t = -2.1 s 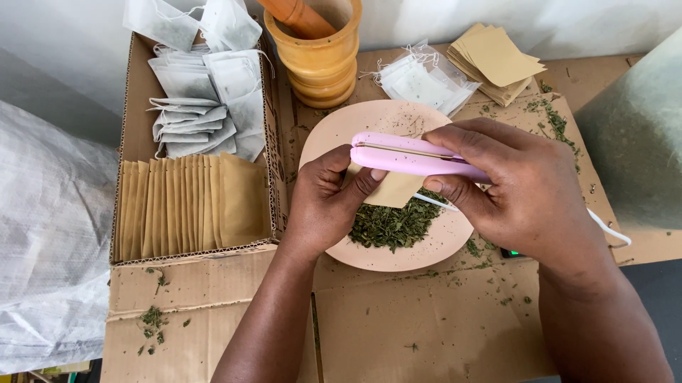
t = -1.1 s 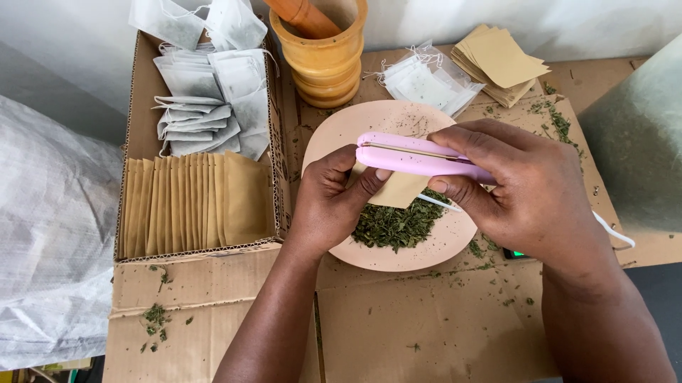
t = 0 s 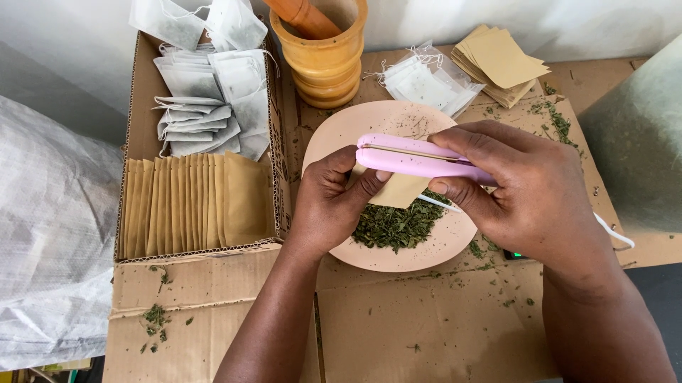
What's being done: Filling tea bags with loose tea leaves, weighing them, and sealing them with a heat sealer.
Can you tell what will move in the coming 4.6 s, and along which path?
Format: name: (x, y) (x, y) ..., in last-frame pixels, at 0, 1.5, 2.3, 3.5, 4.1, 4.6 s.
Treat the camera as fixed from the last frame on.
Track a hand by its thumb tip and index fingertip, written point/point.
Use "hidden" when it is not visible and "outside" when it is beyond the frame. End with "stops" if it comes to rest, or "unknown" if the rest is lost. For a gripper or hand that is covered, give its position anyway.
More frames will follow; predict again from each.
brown kraft paper sachet: (392, 183) (383, 168) (370, 151) (271, 128) (229, 178) (243, 183)
pink heat sealer: (435, 160) (529, 133) (533, 140) stops
left hand: (388, 170)/(391, 164) (376, 154)/(381, 154) (361, 139)/(361, 138) (223, 143)/(215, 114) (211, 203)/(206, 203) (224, 212)/(224, 225)
right hand: (433, 181)/(438, 136) (525, 150)/(539, 121) (399, 176)/(393, 146) (407, 166)/(397, 117) (383, 191)/(366, 151) (385, 190)/(368, 154)

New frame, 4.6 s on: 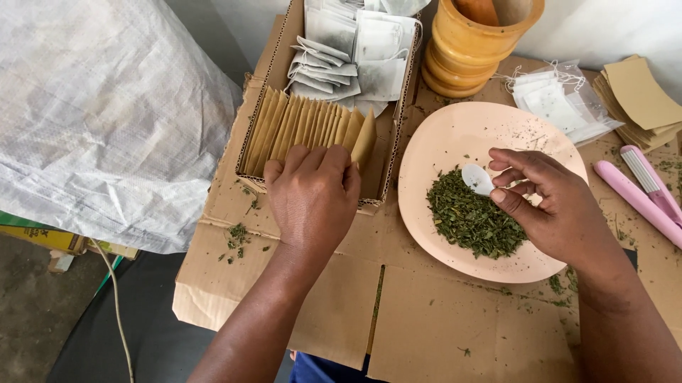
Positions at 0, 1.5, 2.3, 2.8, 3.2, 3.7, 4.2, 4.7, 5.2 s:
brown kraft paper sachet: (362, 141) (357, 156) stops
white drawstring tea bag: hidden hidden hidden hidden hidden hidden (331, 83) (363, 33) (530, 135)
left hand: (341, 162)/(340, 174) (314, 90)/(321, 92) (318, 93)/(323, 93) (338, 97)/(341, 106) (339, 94)/(338, 106) (328, 84)/(333, 84) (343, 74)/(348, 82) (370, 2)/outside (498, 100)/(502, 92)
right hand: (497, 193)/(492, 153) (525, 180)/(523, 152) (520, 210)/(518, 180) (484, 194)/(480, 167) (486, 195)/(478, 171) (492, 200)/(485, 174) (491, 198)/(483, 171) (488, 191)/(483, 166) (542, 191)/(596, 149)

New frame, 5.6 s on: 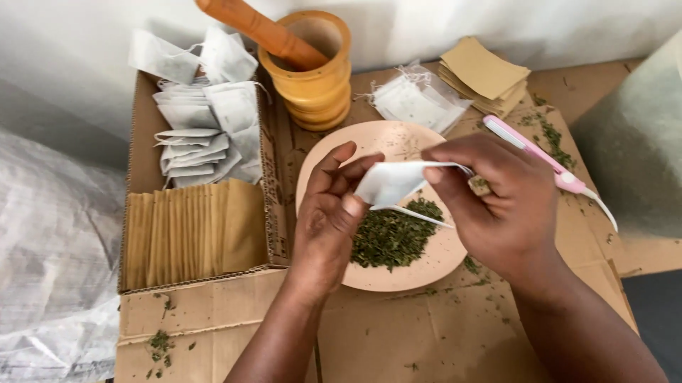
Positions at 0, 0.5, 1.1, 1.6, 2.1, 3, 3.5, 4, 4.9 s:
white drawstring tea bag: (392, 182) (382, 200) (378, 211) (374, 211) (376, 207) (373, 203) (347, 183) (357, 185) (350, 182)
left hand: (359, 200)/(353, 146) (397, 221)/(382, 181) (388, 218)/(390, 193) (395, 229)/(384, 194) (400, 234)/(390, 191) (374, 210)/(377, 193) (347, 192)/(350, 182) (356, 191)/(355, 180) (349, 189)/(350, 175)
right hand: (428, 164)/(427, 156) (394, 187)/(392, 170) (389, 198)/(385, 179) (385, 203)/(382, 181) (387, 200)/(383, 178) (386, 197)/(384, 175) (516, 174)/(515, 159) (537, 234)/(527, 220) (537, 244)/(536, 233)

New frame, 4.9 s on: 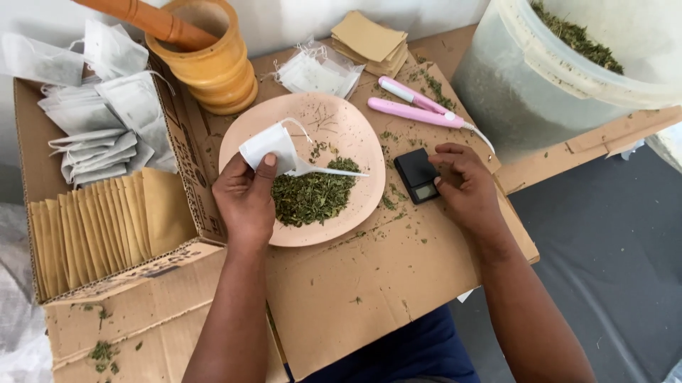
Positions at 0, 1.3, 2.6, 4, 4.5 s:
left hand: (269, 155)/(268, 143) (270, 152)/(273, 148) (266, 150)/(272, 145) (272, 157)/(278, 156) (276, 156)/(281, 152)
right hand: (439, 177)/(436, 167) (449, 160)/(441, 150) (448, 163)/(439, 152) stops

